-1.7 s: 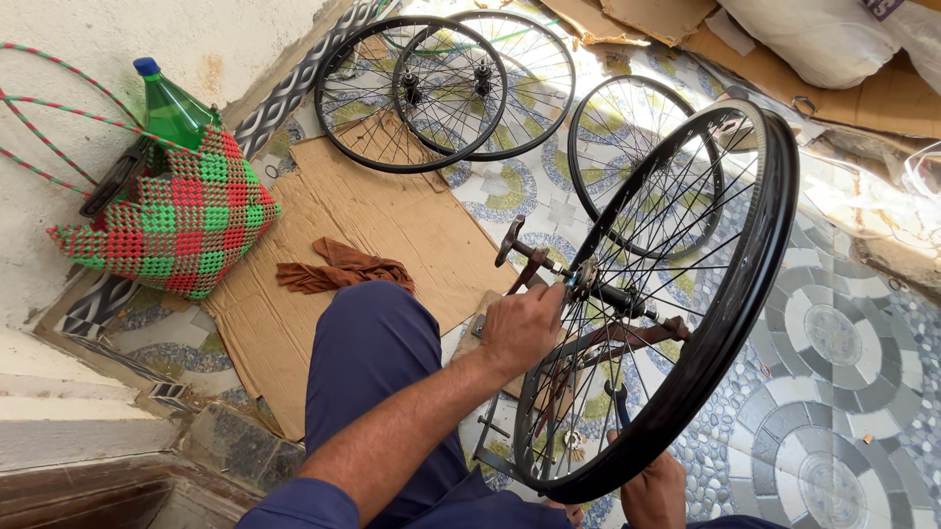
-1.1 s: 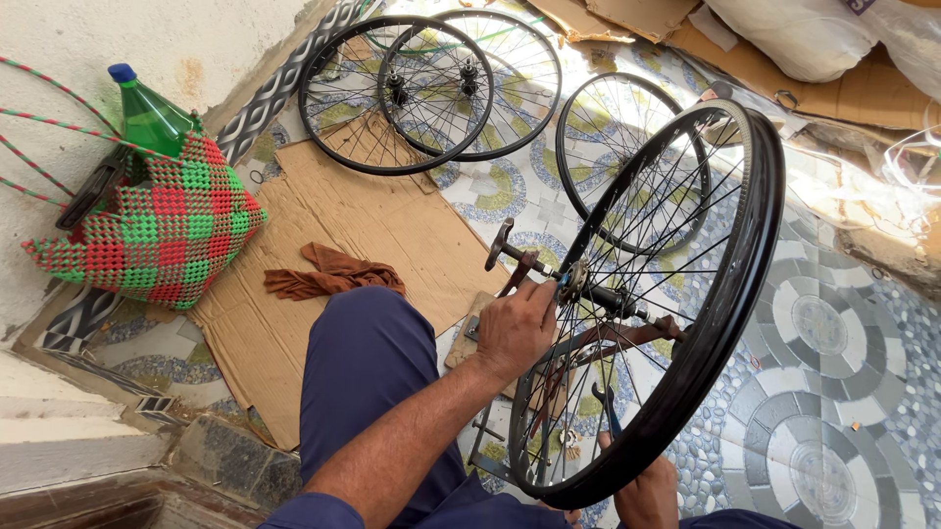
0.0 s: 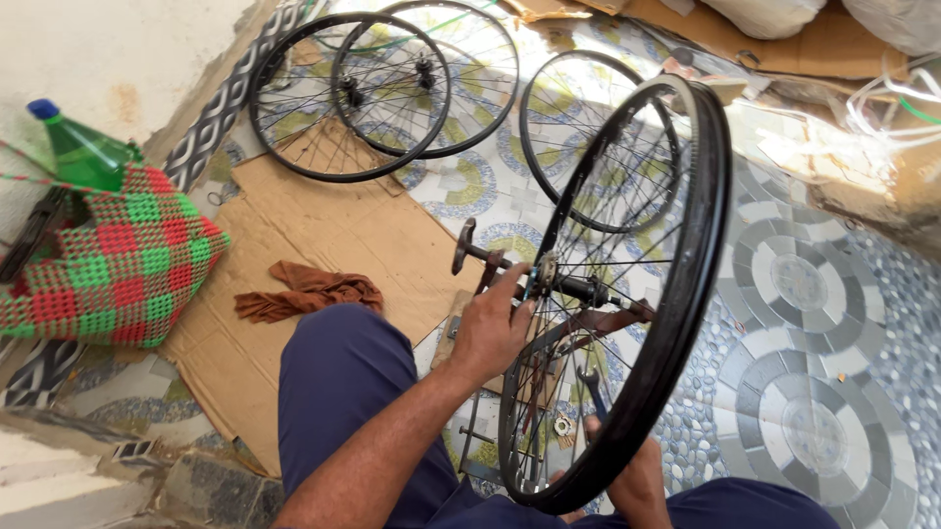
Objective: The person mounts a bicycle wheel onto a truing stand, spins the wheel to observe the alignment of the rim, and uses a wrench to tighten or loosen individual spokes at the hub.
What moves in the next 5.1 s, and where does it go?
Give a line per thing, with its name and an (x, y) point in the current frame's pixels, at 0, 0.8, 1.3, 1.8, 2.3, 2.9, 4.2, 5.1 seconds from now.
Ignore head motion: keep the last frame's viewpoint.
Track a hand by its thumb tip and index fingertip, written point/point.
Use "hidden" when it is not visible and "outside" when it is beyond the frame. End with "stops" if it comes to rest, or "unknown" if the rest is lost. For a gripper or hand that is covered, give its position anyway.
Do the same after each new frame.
blue and silver double-ended wrench: (597, 400) (630, 389) (598, 400) (624, 372) (647, 346) (668, 350) (614, 378) (606, 379)
right hand: (593, 420)/(591, 437) (620, 353)/(624, 341) (575, 355)/(595, 335) (571, 346)/(584, 334) (621, 325)/(617, 320) (672, 343)/(650, 339) (597, 337)/(606, 321) (596, 355)/(602, 333)

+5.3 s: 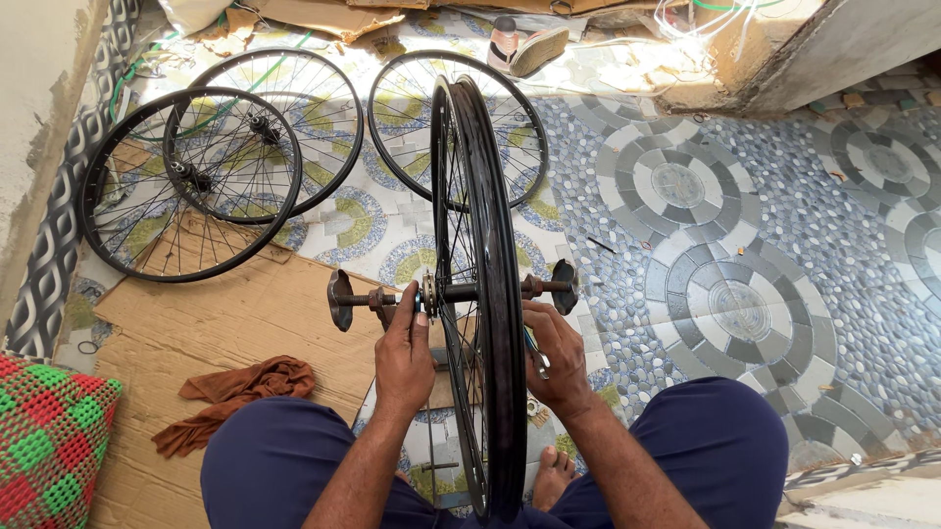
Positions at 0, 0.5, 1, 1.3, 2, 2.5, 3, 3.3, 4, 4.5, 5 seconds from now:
blue and silver double-ended wrench: (535, 351) (537, 339) (560, 322) (542, 338) (530, 367) (506, 320) (498, 323) (503, 321) (514, 316) stops
left hand: (421, 316)/(414, 285) (422, 315)/(415, 284) (417, 317)/(409, 285) (415, 316)/(408, 283) (415, 316)/(408, 284) (412, 313)/(406, 282) (415, 314)/(407, 283) (413, 313)/(406, 282) (409, 307)/(398, 274) (426, 317)/(402, 280) (424, 315)/(408, 294)
right hand: (517, 334)/(515, 313) (518, 324)/(513, 307) (544, 320)/(542, 307) (535, 329)/(526, 326) (540, 380)/(521, 359) (509, 337)/(494, 332) (496, 330)/(499, 303) (486, 333)/(501, 294) (483, 338)/(487, 305) (513, 338)/(517, 307) (511, 334)/(518, 302)

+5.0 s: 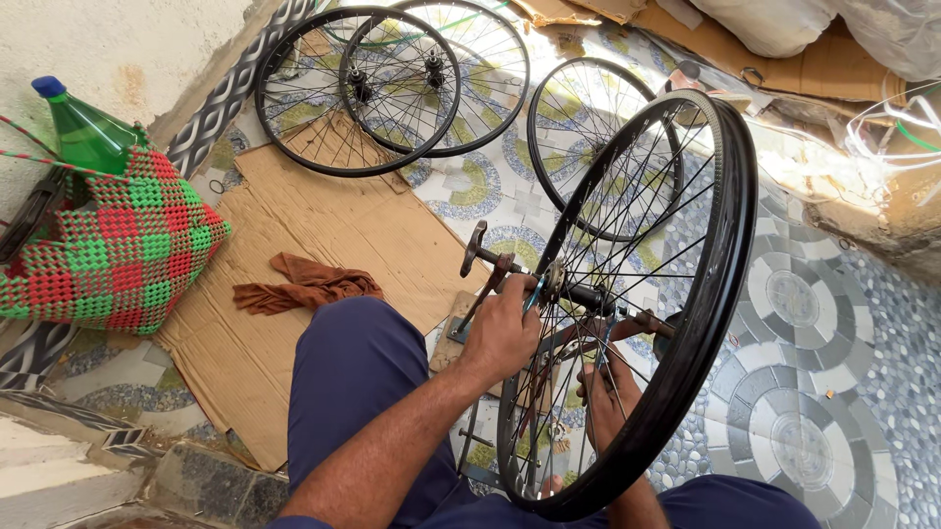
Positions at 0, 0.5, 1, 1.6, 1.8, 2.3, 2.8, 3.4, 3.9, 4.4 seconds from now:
blue and silver double-ended wrench: (604, 353) (604, 348) (601, 350) (601, 350) (600, 350) (606, 345) (630, 339) (636, 317) (630, 318) (631, 328)
blue and silver wrench: (532, 295) (530, 292) (541, 279) (548, 281) (547, 281) (547, 289) (544, 293) (543, 297) (528, 318) (513, 378)
left hand: (534, 305)/(528, 279) (532, 304)/(529, 278) (523, 297)/(524, 279) (531, 306)/(528, 290) (536, 302)/(531, 283) (543, 308)/(539, 268) (541, 318)/(537, 269) (542, 317)/(538, 268) (511, 333)/(525, 289) (535, 392)/(512, 360)
right hand: (588, 365)/(604, 341) (583, 365)/(599, 338) (583, 364)/(600, 336) (581, 364)/(599, 337) (582, 363)/(598, 337) (602, 357)/(604, 338) (631, 363)/(647, 354) (693, 288)/(667, 274) (673, 304)/(658, 296) (704, 328)/(698, 323)

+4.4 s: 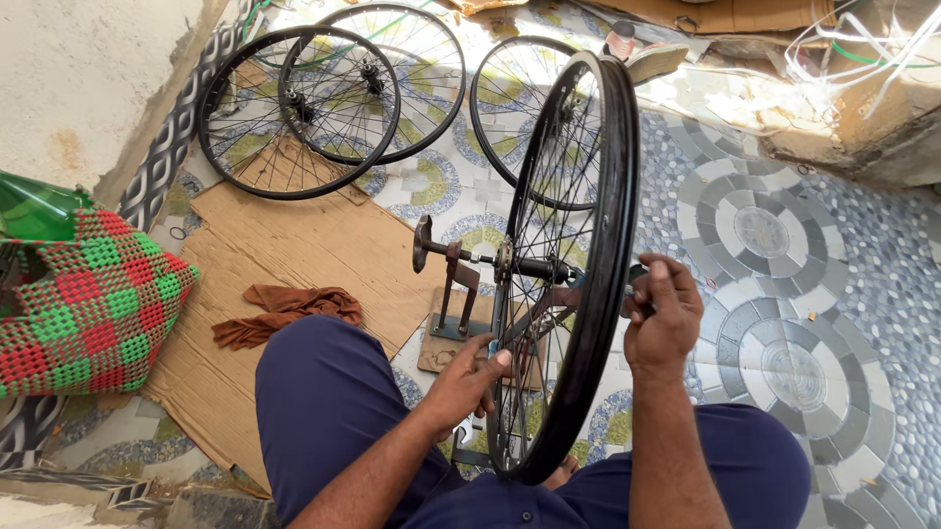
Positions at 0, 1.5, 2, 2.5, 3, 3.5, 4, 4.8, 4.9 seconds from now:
black bicycle wheel with sprocket: (560, 269) (560, 269) (560, 269) (560, 269) (567, 249) (557, 229) (557, 258) (551, 257) (549, 256)
blue and silver double-ended wrench: (585, 281) (771, 435) hidden hidden hidden hidden hidden hidden hidden
left hand: (510, 361)/(489, 337) (474, 350)/(487, 312) (462, 397)/(458, 382) (462, 397)/(452, 382) (522, 389)/(493, 351) (527, 360)/(539, 346) (489, 338)/(477, 320) (494, 346)/(483, 328) (494, 346)/(485, 328)
right hand: (651, 266)/(645, 262) (688, 481)/(708, 486) (790, 468)/(800, 472) (821, 426)/(830, 425) (602, 261)/(609, 253) (606, 252)/(617, 252) (528, 446)/(532, 421) (523, 438)/(524, 420) (526, 433)/(528, 421)

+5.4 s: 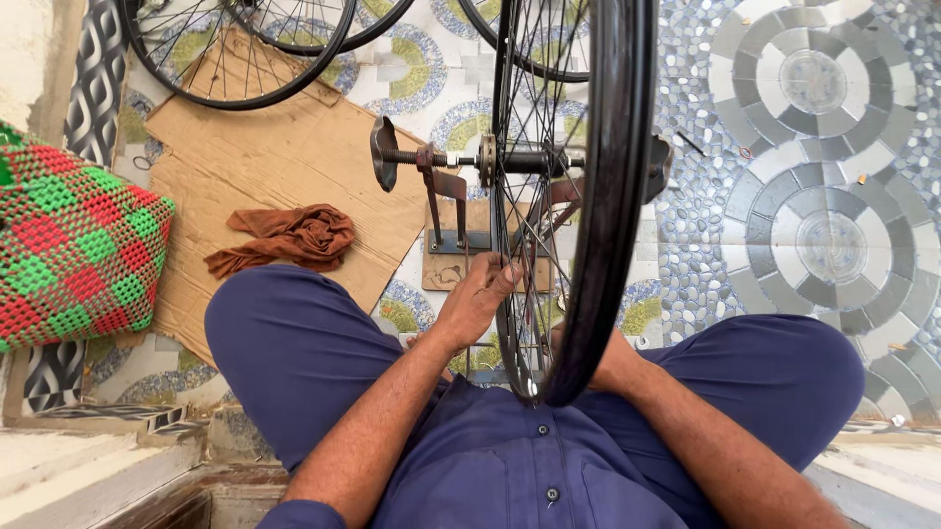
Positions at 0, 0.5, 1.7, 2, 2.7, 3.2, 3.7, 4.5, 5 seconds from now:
truing stand screw knob: (384, 153) (384, 153) (394, 154) (396, 143) (387, 129) (383, 143) (388, 141) (379, 128) (376, 146)
truing stand screw knob: (657, 168) (657, 168) (660, 184) (646, 183) (673, 150) hidden hidden hidden hidden
left hand: (513, 271)/(499, 258) (503, 259)/(488, 279) (428, 150)/(403, 124) (423, 116)/(405, 141) (428, 113)/(408, 121) (423, 106)/(409, 108) (434, 123)/(413, 125) (426, 112)/(414, 123) (419, 107)/(407, 119)
right hand: (552, 367)/(567, 357) (541, 373)/(551, 365) (638, 191)/(665, 167) (647, 145)/(636, 169) (635, 138)/(636, 135) (627, 149)/(640, 145) (633, 141)/(642, 133) (651, 125)/(640, 129) (624, 145)/(639, 139)

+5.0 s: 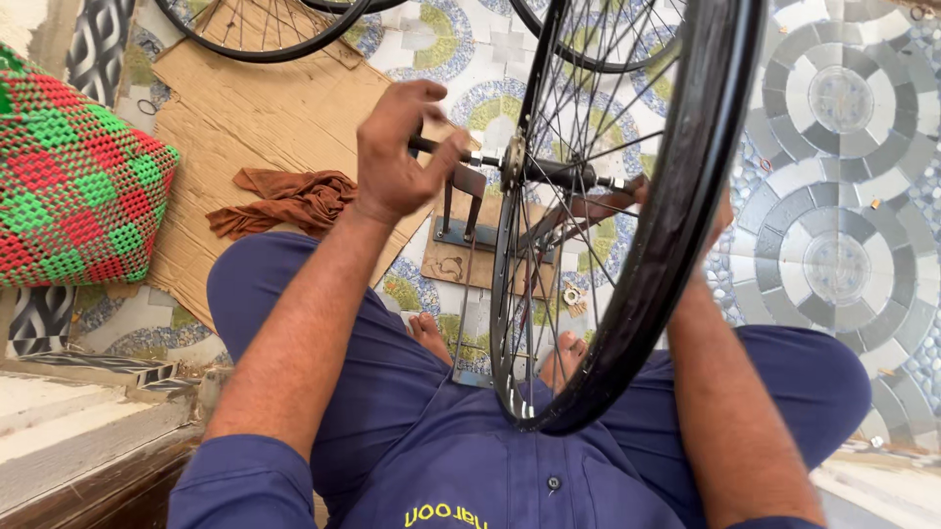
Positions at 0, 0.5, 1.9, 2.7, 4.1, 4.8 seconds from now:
left hand: (457, 102)/(441, 111) (462, 120)/(441, 107) (454, 113)/(437, 116) (455, 110)/(433, 118) (460, 346)/(469, 349) (486, 397)/(485, 383)
right hand: (659, 164)/(675, 160) (647, 178)/(659, 170) (653, 170)/(656, 175) (662, 158)/(665, 159) (667, 157)/(671, 164) (682, 152)/(663, 158)

